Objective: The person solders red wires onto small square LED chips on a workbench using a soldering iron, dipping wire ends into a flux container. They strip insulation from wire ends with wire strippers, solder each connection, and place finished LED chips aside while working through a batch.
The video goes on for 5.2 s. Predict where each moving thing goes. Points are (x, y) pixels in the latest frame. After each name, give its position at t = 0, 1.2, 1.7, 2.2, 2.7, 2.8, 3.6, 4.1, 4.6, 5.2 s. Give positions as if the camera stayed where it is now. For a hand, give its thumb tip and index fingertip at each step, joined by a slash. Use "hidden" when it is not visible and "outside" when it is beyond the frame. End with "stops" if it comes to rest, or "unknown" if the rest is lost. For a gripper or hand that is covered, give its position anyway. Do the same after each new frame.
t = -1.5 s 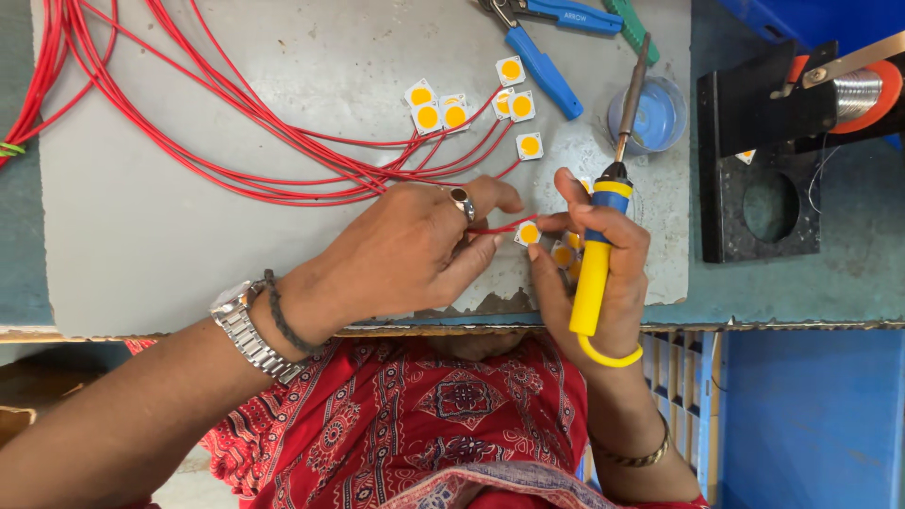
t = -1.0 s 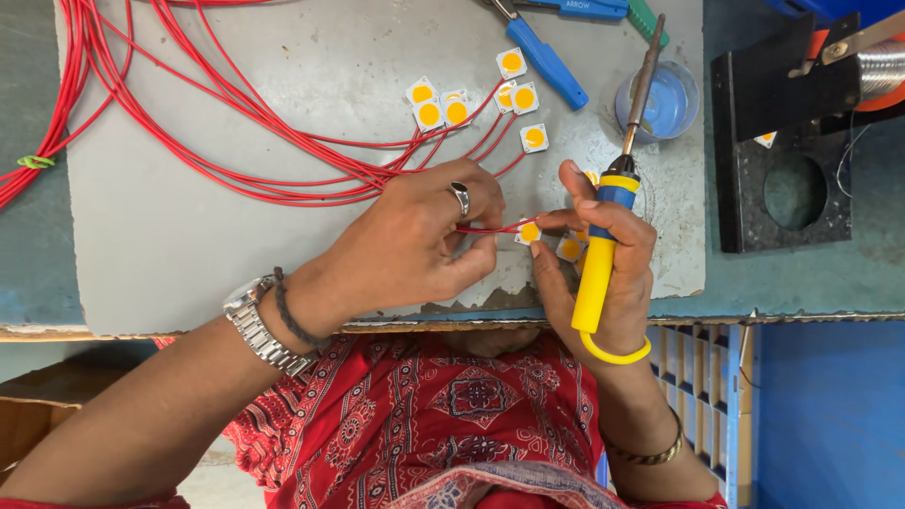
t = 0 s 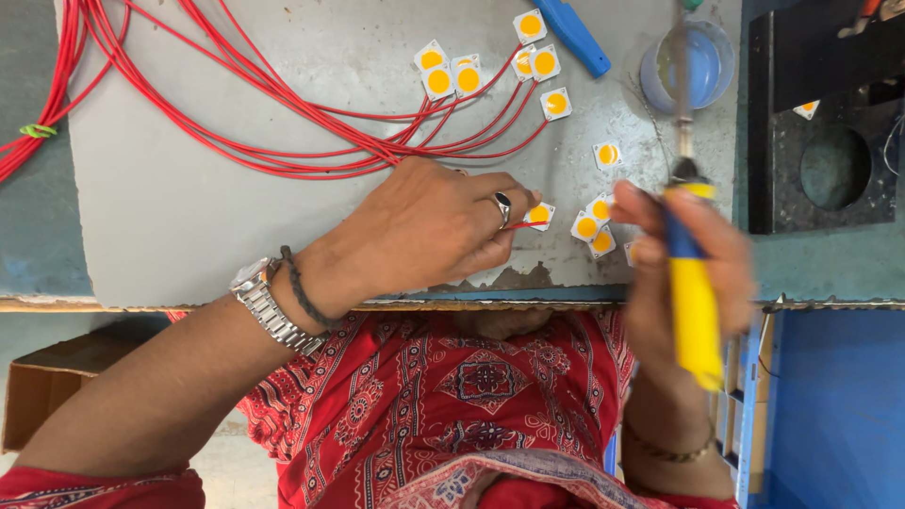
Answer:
yellow and blue soldering iron: (687, 205) (689, 306) (675, 309) (682, 299) (642, 227) (622, 223) (557, 244) (558, 290) (550, 330) (554, 306)
square white and yellow LED chip: (539, 215) (545, 213) (544, 215) (548, 214) (547, 134) (541, 126) (550, 122) stops
square white and yellow LED chip: (585, 226) (585, 226) (585, 226) (585, 226) (585, 226) (585, 226) (576, 241) (541, 239) (555, 244) (549, 239)
left hand: (506, 239)/(517, 211) (476, 249)/(443, 243) (478, 244)/(449, 241) (463, 249)/(432, 242) (457, 190)/(446, 177) (448, 193)/(434, 184) (434, 285)/(431, 269) (428, 290)/(420, 274) (428, 340)/(424, 315) (432, 350)/(429, 332)
right hand: (640, 241)/(686, 203) (694, 297)/(711, 295) (671, 301)/(693, 299) (703, 295)/(714, 279) (608, 261)/(626, 242) (573, 255)/(595, 244) (506, 289)/(507, 275) (474, 327)/(541, 308) (492, 359)/(524, 356) (485, 340)/(528, 331)

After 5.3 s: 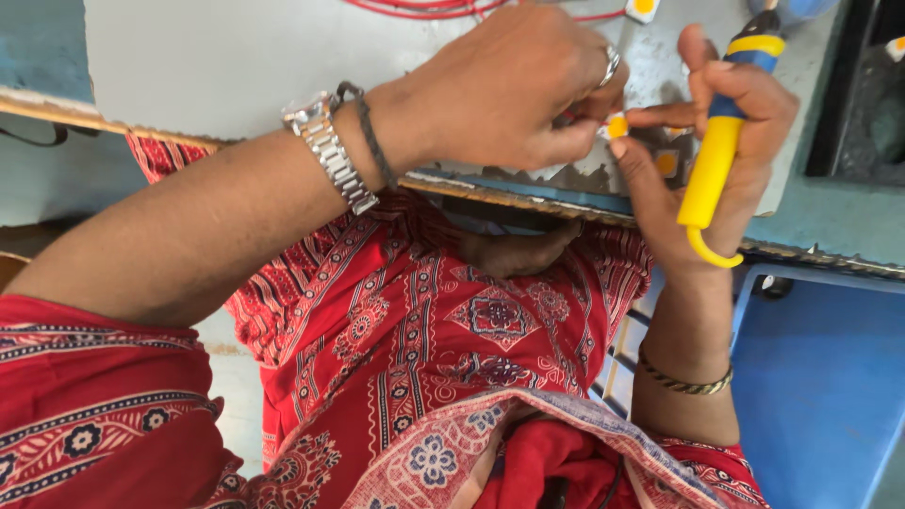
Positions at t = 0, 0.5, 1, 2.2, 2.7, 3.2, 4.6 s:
yellow and blue soldering iron: (749, 64) (809, 2) outside (851, 118) (850, 109) (829, 112) outside
square white and yellow LED chip: (617, 127) (630, 106) (635, 94) (624, 89) (623, 87) (622, 87) hidden
bunch of red wires with LED chips attached: (417, 7) (417, 7) (417, 7) (417, 7) (417, 7) (417, 7) outside
left hand: (581, 132)/(577, 112) (637, 88)/(641, 68) (631, 55)/(654, 37) (597, 49)/(592, 36) (589, 48)/(587, 35) (585, 43)/(584, 30) (560, 91)/(505, 19)
right hand: (612, 139)/(711, 88) (654, 100)/(765, 21) outside (880, 103)/(879, 102) (885, 94)/(880, 93) (892, 88)/(880, 87) outside

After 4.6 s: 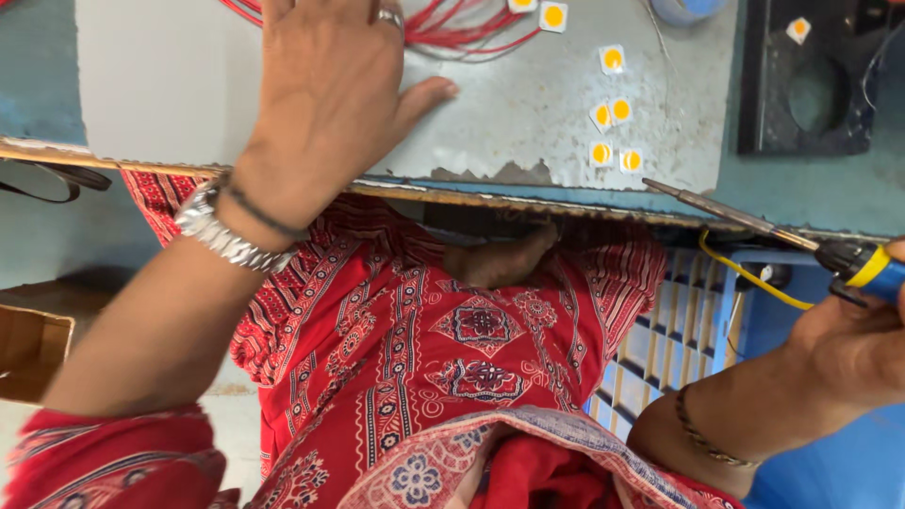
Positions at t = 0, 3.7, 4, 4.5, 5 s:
bunch of red wires with LED chips attached: (421, 25) outside stops
left hand: (444, 84)/(388, 33) outside outside outside outside

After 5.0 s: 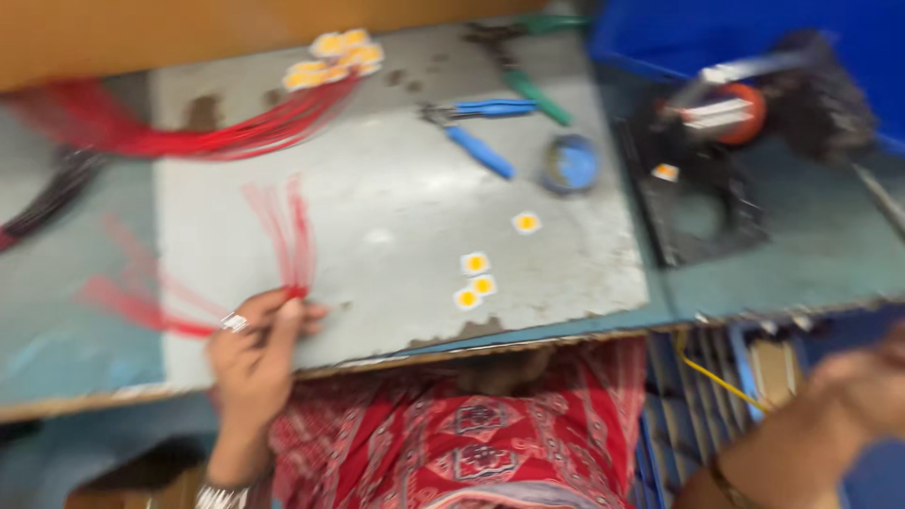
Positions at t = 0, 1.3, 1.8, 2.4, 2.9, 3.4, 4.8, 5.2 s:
small bunch of loose red wires: (254, 325) (321, 349) (307, 356) (314, 348) (314, 350) (316, 351) (401, 312) (377, 417)
red wire with green tie: (254, 322) (347, 329) (348, 330) (353, 326) (352, 329) (345, 327) (318, 292) (33, 264)
left hand: (293, 306)/(300, 294) (368, 327)/(374, 322) (344, 332)/(356, 325) (350, 323)/(361, 314) (354, 328)/(363, 323) (333, 323)/(340, 317) (198, 350)/(187, 325) (51, 389)/(14, 329)

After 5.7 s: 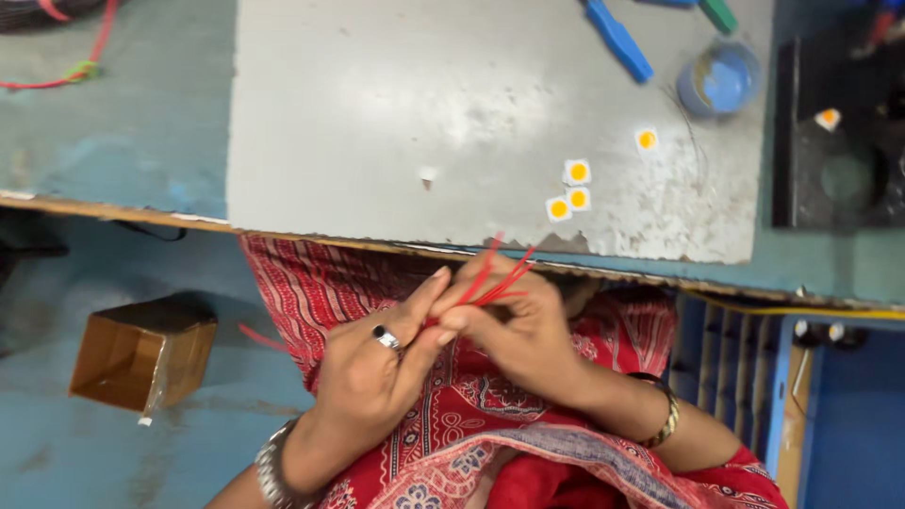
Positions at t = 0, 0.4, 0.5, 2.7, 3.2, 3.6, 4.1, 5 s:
blue-handled wire cutters: (611, 31) (611, 31) (611, 31) outside (791, 334) (702, 372) (583, 342) (593, 342)
small bunch of loose red wires: (445, 314) (565, 325) (593, 324) (479, 265) (509, 276) (527, 293) (514, 298) (513, 299)
left hand: (449, 327)/(443, 271) (566, 332)/(577, 317) (588, 337)/(598, 320) (484, 266)/(493, 262) (521, 276)/(522, 270) (538, 295)/(539, 300) (534, 297)/(533, 300) (535, 301)/(531, 308)
right hand: (459, 316)/(451, 306) (598, 326)/(580, 303) (615, 323)/(605, 300) outside (803, 311)/(785, 236) (753, 379)/(710, 294) (588, 356)/(562, 329) (582, 357)/(560, 331)

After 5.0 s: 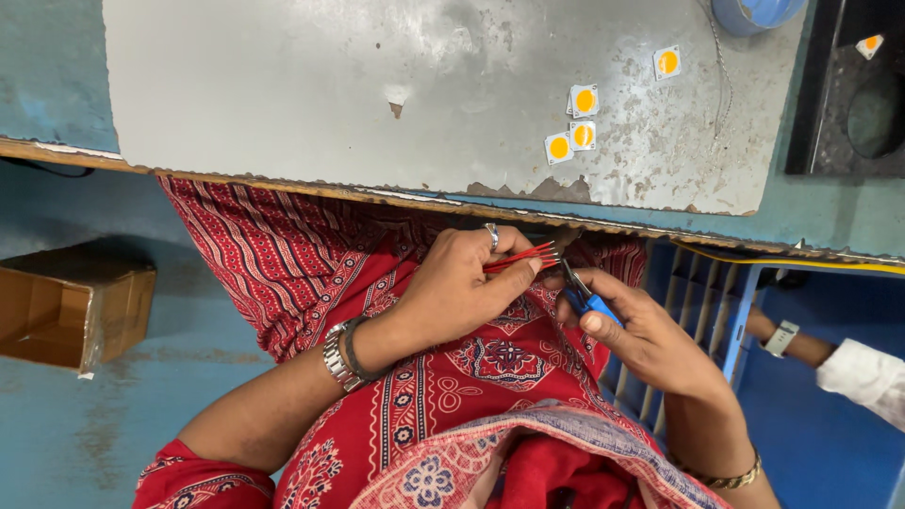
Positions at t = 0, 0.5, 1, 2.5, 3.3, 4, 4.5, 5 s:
left hand: (536, 263)/(530, 270) (535, 266)/(531, 271) (536, 267)/(531, 267) (526, 270)/(531, 264) (525, 266)/(535, 248) (523, 268)/(537, 246) (526, 260)/(539, 239) (527, 251)/(526, 245)
right hand: (584, 323)/(555, 290) (587, 326)/(556, 290) (586, 326)/(560, 298) (572, 316)/(548, 300) (578, 310)/(542, 286) (571, 306)/(540, 290) (571, 300)/(547, 294) (576, 307)/(544, 293)

